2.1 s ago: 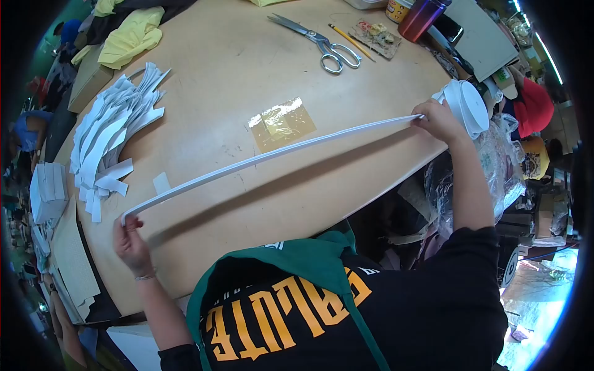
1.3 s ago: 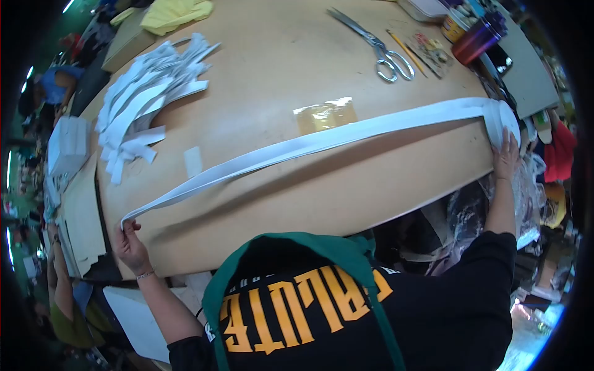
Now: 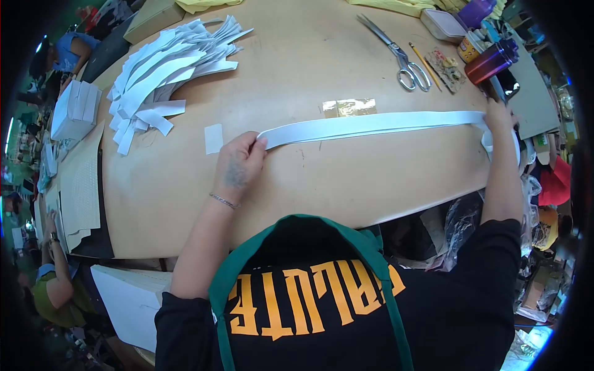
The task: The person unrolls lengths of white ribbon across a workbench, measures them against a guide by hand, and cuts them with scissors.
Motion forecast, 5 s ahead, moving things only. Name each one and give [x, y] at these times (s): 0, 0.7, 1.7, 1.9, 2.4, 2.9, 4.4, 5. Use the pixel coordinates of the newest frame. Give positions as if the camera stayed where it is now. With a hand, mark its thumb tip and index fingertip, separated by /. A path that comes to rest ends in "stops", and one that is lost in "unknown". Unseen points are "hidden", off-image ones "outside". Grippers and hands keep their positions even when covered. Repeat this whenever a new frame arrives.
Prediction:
long white ribbon from a roll: [371, 123] [343, 120] [319, 121] [313, 124] [296, 119] [288, 119] [280, 119] [282, 121]
left hand: [262, 139]/[263, 148] [253, 131]/[259, 137] [230, 130]/[238, 135] [213, 140]/[217, 143] [218, 146]/[209, 143] [221, 143]/[209, 143] [221, 146]/[216, 147] unknown
right hand: [487, 113]/[491, 102] [263, 126]/[270, 132] [235, 122]/[238, 122] [230, 128]/[233, 126] [235, 129]/[233, 128] [233, 129]/[232, 127] [232, 133]/[228, 129] [233, 136]/[229, 132]

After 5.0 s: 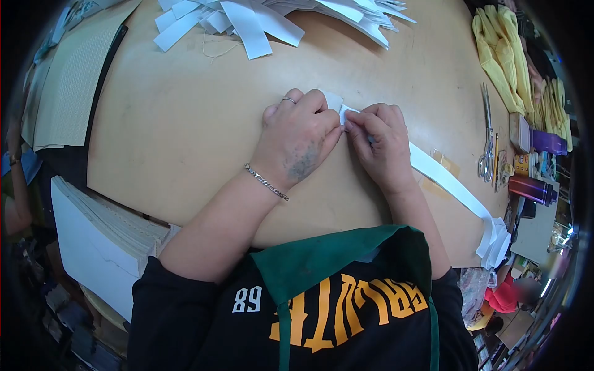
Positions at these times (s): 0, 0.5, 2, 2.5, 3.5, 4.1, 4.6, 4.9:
long white ribbon from a roll: [427, 165] [422, 162] [426, 160] [445, 177] [451, 176] [450, 175] [444, 171] [441, 175]
right hand: [353, 126]/[353, 120] [351, 128]/[352, 121] [350, 125]/[350, 115] [399, 147]/[402, 129] [437, 176]/[437, 169] [437, 183]/[435, 177] [402, 194]/[423, 175] [399, 198]/[420, 171]

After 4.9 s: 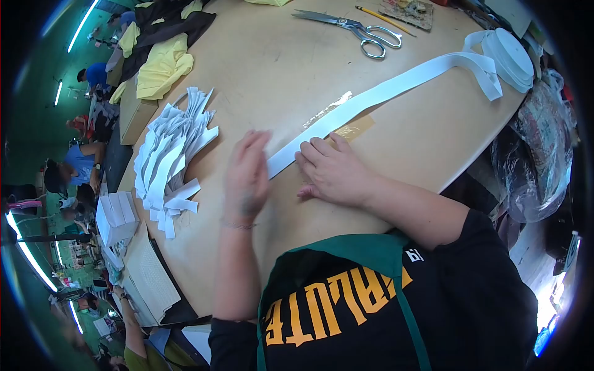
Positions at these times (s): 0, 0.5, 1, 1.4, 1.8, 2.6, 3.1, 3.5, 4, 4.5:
large silver scissors: [354, 27] [354, 27] [349, 24] [360, 26] [383, 206] [344, 183] [345, 182] [348, 180] [352, 179] [364, 33]
left hand: [261, 155]/[268, 135] [289, 127]/[275, 110] stops
right hand: [303, 194]/[304, 157] [308, 182]/[304, 156] [374, 49]/[382, 41] [376, 52]/[382, 60] [399, 251]/[412, 245] [352, 214]/[373, 233] [352, 213]/[373, 231] [350, 214]/[368, 231] [354, 217]/[370, 231] [375, 62]/[395, 57]

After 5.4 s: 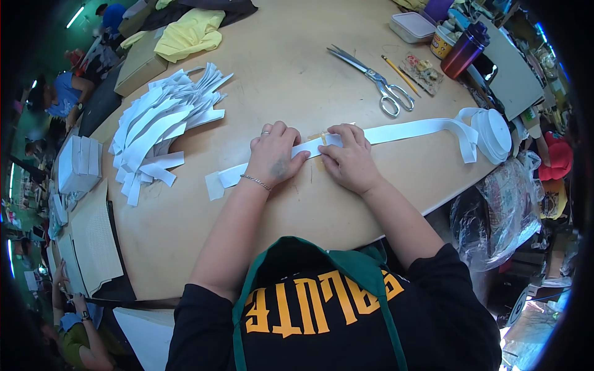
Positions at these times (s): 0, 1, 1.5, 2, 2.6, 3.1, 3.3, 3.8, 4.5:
long white ribbon from a roll: [399, 131] [418, 135] [423, 150] [371, 151] [350, 157] [341, 164] [284, 220] [291, 184] [372, 184]
short piece of white ribbon: [274, 162] [269, 150] hidden hidden hidden hidden hidden hidden hidden
left hand: [302, 155]/[295, 143] [275, 145]/[272, 139] [338, 191]/[336, 151] [270, 212]/[271, 208] [134, 243]/[134, 237] [137, 246]/[139, 239] [133, 266]/[133, 255] [154, 223]/[152, 222] [250, 212]/[250, 202]
right hand: [325, 159]/[324, 153] [363, 146]/[366, 138] [330, 180]/[332, 169] [382, 158]/[397, 123] [476, 142]/[480, 118] [485, 164]/[490, 126] [310, 262]/[263, 178] [438, 164]/[437, 160] [276, 208]/[274, 196]

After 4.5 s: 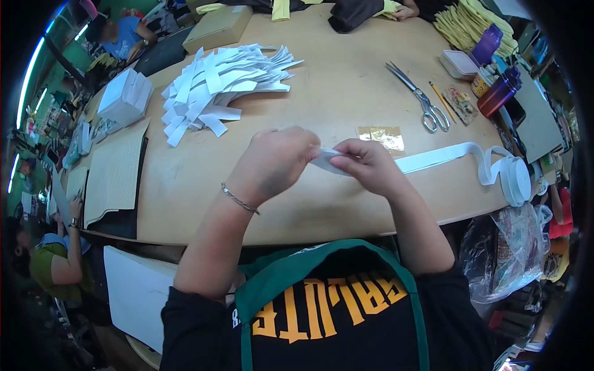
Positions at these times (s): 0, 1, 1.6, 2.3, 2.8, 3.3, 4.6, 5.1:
long white ribbon from a roll: [413, 162] [411, 165] [412, 166] [346, 156] [342, 159] [379, 147] [362, 140] [362, 140]
left hand: [309, 156]/[312, 147] [315, 146]/[317, 149] [319, 150]/[322, 152] [267, 151]/[262, 146] [282, 135]/[286, 139] [265, 152]/[258, 147] [268, 152]/[264, 150] [268, 152]/[265, 146]
right hand: [330, 162]/[328, 155] [345, 166]/[342, 168] [346, 167]/[343, 163] [290, 139]/[292, 139] [286, 132]/[290, 131] [286, 141]/[288, 139] stops

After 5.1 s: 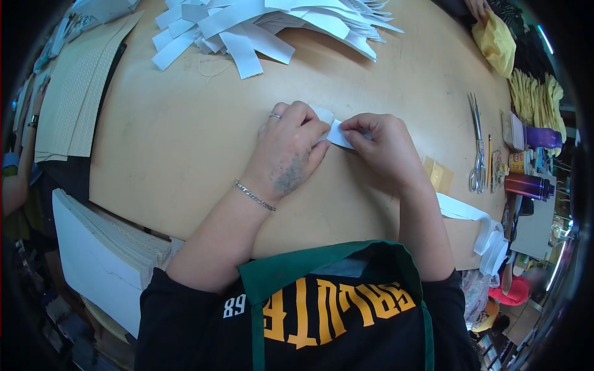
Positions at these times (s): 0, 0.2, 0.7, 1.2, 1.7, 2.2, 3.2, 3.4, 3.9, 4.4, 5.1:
long white ribbon from a roll: [445, 205] [448, 206] [442, 204] [439, 201] [441, 203] [436, 200] [432, 174] stops
large silver scissors: [480, 146] [480, 146] [480, 146] [480, 146] [480, 146] [480, 146] [480, 146] [480, 146] [480, 146] [480, 146] [479, 158]
left hand: [321, 143]/[322, 133] [322, 143]/[322, 133] [323, 142]/[322, 136] [319, 142]/[324, 134] [319, 142]/[322, 134] [327, 155]/[348, 139] [349, 169]/[384, 158] [349, 169]/[383, 159] [417, 165]/[436, 151] [418, 152]/[421, 122] [418, 151]/[423, 121]
right hand: [353, 134]/[347, 128] [352, 133]/[347, 129] [349, 132]/[349, 127] [344, 136]/[349, 129] [342, 134]/[351, 128] [342, 129]/[353, 121] [448, 187]/[456, 177] [398, 204]/[420, 181] [388, 203]/[412, 180] [447, 197]/[460, 186] [479, 182]/[482, 183]

